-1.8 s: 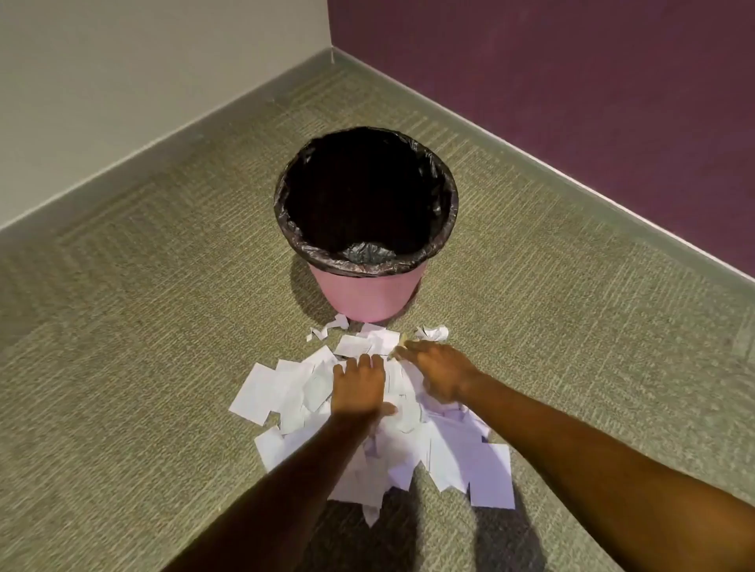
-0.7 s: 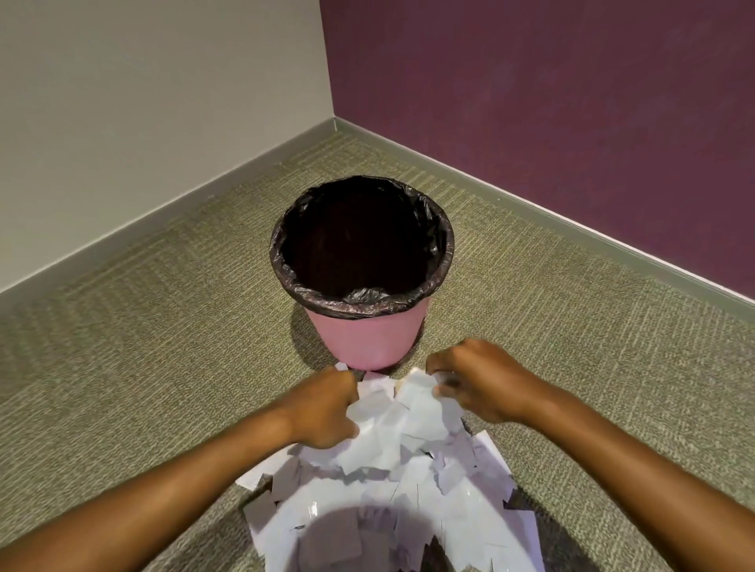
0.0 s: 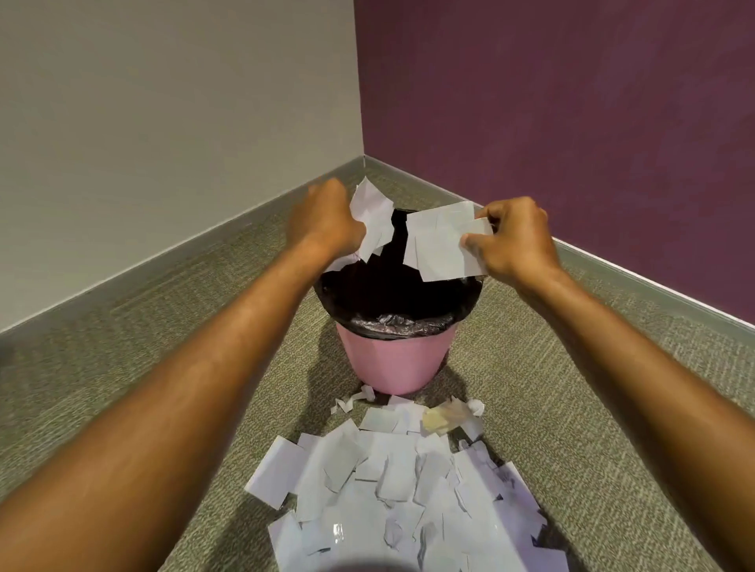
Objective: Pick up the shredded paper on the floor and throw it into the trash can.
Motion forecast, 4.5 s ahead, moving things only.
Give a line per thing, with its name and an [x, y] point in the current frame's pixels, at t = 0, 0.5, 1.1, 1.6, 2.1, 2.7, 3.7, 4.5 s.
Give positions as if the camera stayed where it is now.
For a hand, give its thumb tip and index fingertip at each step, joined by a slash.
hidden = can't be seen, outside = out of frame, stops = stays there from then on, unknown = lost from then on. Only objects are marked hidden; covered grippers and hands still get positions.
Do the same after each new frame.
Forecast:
bunch of white paper squares: [446, 241] [402, 314] stops
stack of white paper pieces: [377, 453] [377, 453] [391, 438] [391, 450] [395, 424] [349, 230] hidden hidden
crumpled yellow paper with white scraps: [448, 416] [448, 416] [440, 417] [435, 418] [440, 389] [433, 262] hidden hidden
small white paper scraps: hidden hidden hidden hidden hidden [391, 415] [391, 415] [391, 439]
left hand: [346, 230]/[342, 226] [401, 237]/[373, 264] [407, 462]/[378, 419] [367, 463]/[371, 444] [371, 425]/[353, 425] [352, 253]/[338, 240] [346, 443]/[332, 433] [345, 444]/[353, 422]
right hand: [467, 240]/[467, 228] [452, 245]/[448, 249] [444, 432]/[456, 391] [451, 428]/[449, 409] [457, 407]/[463, 400] [419, 284]/[433, 270] [421, 431]/[419, 422] [415, 437]/[395, 423]

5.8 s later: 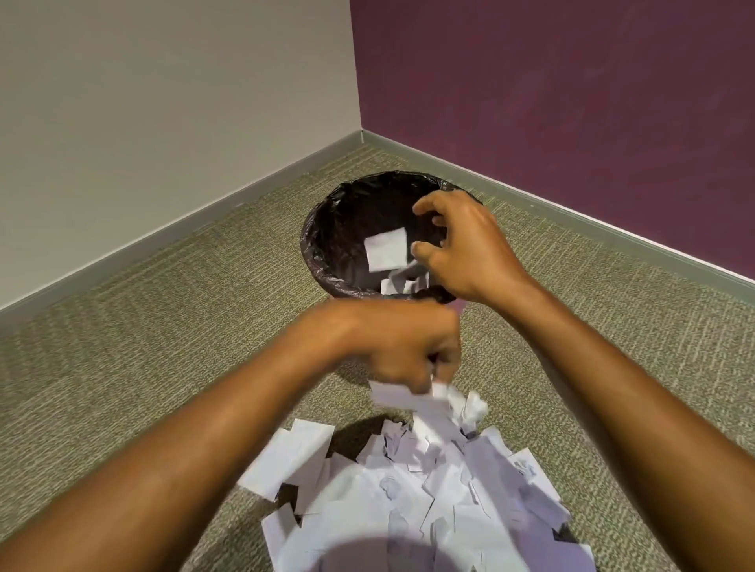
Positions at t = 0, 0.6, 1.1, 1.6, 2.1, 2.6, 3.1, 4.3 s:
white paper piece and crumpled scrap: [413, 399] [367, 243] hidden hidden hidden hidden hidden hidden
bunch of torn white paper: hidden [434, 432] [434, 432] [431, 438] [434, 441] [441, 444] [445, 438] [472, 264]
handful of white paper scraps: hidden hidden hidden hidden [407, 476] [405, 478] [406, 480] [346, 207]
left hand: [422, 379]/[434, 389] [356, 244]/[369, 234] [378, 250]/[382, 244] [407, 429]/[411, 412] [390, 489]/[414, 437] [397, 487]/[407, 457] [386, 485]/[389, 478] [328, 195]/[328, 192]
right hand: [415, 245]/[414, 208] [397, 317]/[396, 329] [444, 422]/[434, 403] [449, 471]/[448, 432] [461, 445]/[448, 444] [463, 399]/[454, 408] [463, 400]/[449, 401] [491, 272]/[481, 258]

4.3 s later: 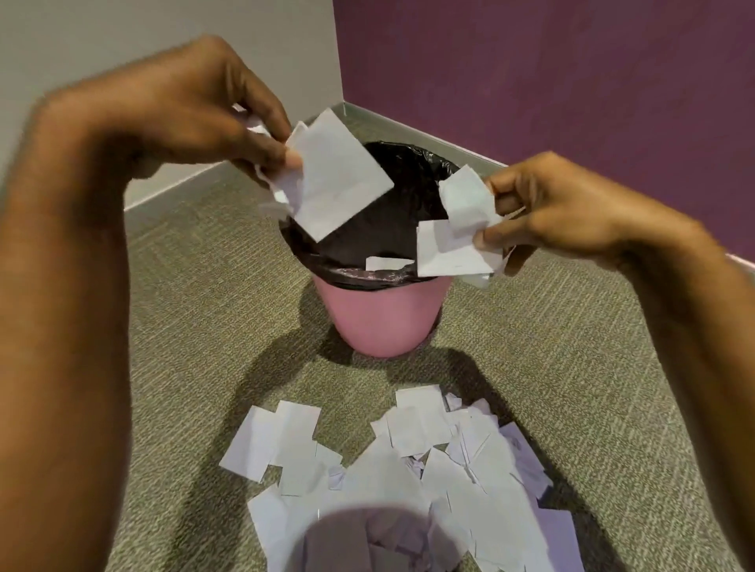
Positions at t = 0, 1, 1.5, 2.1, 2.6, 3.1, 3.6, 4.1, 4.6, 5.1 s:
stack of white paper pieces: [472, 434] [472, 434] [475, 434] [473, 439] [473, 401] [413, 220] [423, 231] hidden hidden hidden
bunch of white paper squares: [415, 422] [415, 422] [415, 424] [426, 424] [412, 424] [427, 424] [442, 406] [362, 190] hidden hidden
left hand: [304, 160]/[305, 157] [381, 217]/[372, 222] [423, 418]/[416, 396] [417, 443]/[430, 403] [424, 425]/[426, 401] [450, 429]/[443, 406] [472, 410]/[461, 384] [392, 189]/[390, 173] [376, 213]/[374, 195] [436, 457]/[408, 437]
right hand: [478, 244]/[469, 230] [438, 358]/[442, 365] [488, 432]/[475, 401] [483, 414]/[472, 404] [474, 380]/[479, 374] [435, 213]/[442, 221] [437, 206]/[442, 224] [440, 249]/[450, 272] [450, 387]/[442, 364] [428, 435]/[425, 382]

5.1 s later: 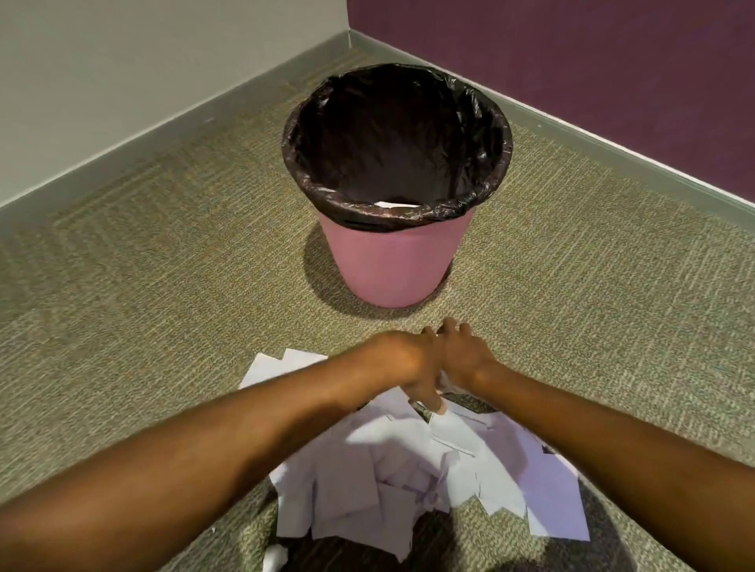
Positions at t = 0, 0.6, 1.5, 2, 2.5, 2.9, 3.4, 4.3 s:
white paper square with small scrap: [441, 364] [443, 364] [389, 136] hidden hidden hidden hidden hidden
white paper piece and small paper ball: hidden hidden hidden [442, 268] [361, 170] hidden hidden hidden
left hand: [448, 405]/[419, 385] [412, 368]/[418, 372] [404, 368]/[409, 369] [446, 248]/[449, 247] [364, 140]/[365, 123] [367, 103]/[348, 117] [360, 309]/[320, 311] [343, 425]/[338, 413]
right hand: [437, 386]/[434, 334] [464, 362]/[457, 350] [422, 164]/[418, 160] [455, 147]/[429, 150] [417, 236]/[419, 253] [401, 279]/[412, 295] [392, 425]/[388, 392] [405, 410]/[407, 406]

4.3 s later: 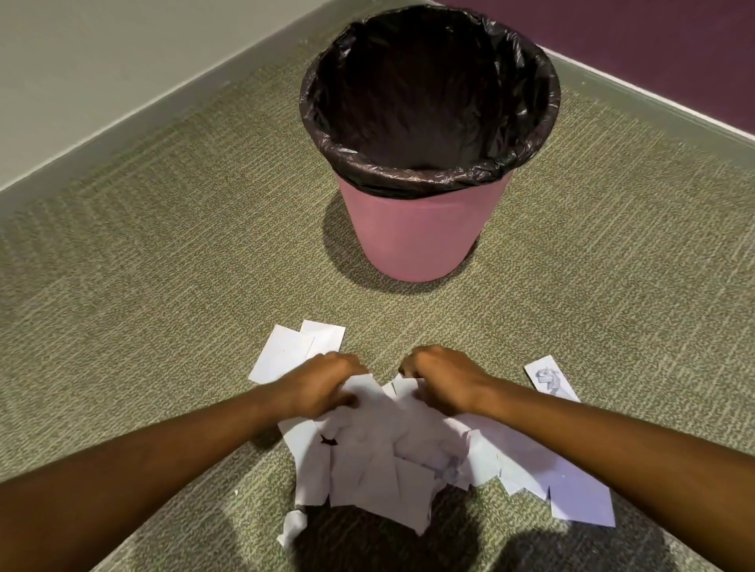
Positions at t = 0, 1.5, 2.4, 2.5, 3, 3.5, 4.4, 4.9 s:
white paper square: [410, 399] [485, 233] hidden hidden hidden hidden hidden hidden
handful of white paper scraps: hidden [424, 422] [424, 422] [424, 422] [424, 426] [428, 405] [450, 255] [453, 113]
overlapping white paper squares: hidden [375, 427] [375, 427] [375, 427] [378, 423] [372, 405] [365, 370] [415, 309]
left hand: [362, 400]/[357, 388] [407, 124]/[397, 52] [379, 416]/[383, 374] [387, 443]/[402, 383] [386, 410]/[389, 395] [385, 382]/[390, 375] [376, 349]/[380, 340] [424, 278]/[433, 274]
right hand: [425, 387]/[427, 384] [467, 199]/[466, 207] [411, 363]/[425, 362] [433, 405]/[450, 397] [426, 426]/[434, 414] [436, 401]/[449, 400] [492, 229]/[487, 230] [497, 89]/[501, 97]

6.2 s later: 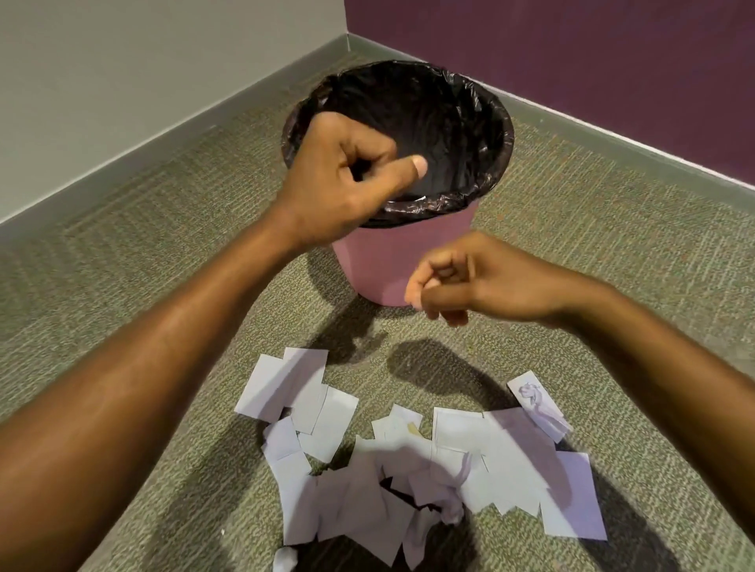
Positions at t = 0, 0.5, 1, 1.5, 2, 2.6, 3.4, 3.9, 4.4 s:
stack of white paper pieces: [459, 430] [459, 434] [459, 444] [464, 413] [463, 397] [461, 365] hidden hidden hidden
yellow paper strip with white scrap: [406, 426] [406, 426] [416, 452] [392, 410] [400, 394] [394, 384] [427, 296] [388, 130] hidden
left hand: [421, 177]/[371, 211] [407, 467]/[394, 411] [411, 458]/[420, 421] [411, 391]/[414, 378] [401, 355]/[400, 353] [395, 355]/[398, 348] [427, 234]/[431, 232] [374, 83]/[368, 81] [453, 127]/[437, 149]
right hand: [421, 317]/[414, 317] [450, 426]/[437, 405] [459, 444]/[446, 409] [470, 395]/[469, 388] [469, 362]/[456, 355] [465, 331]/[452, 330] [455, 153]/[458, 147] [447, 214]/[441, 216] [448, 284]/[445, 290]

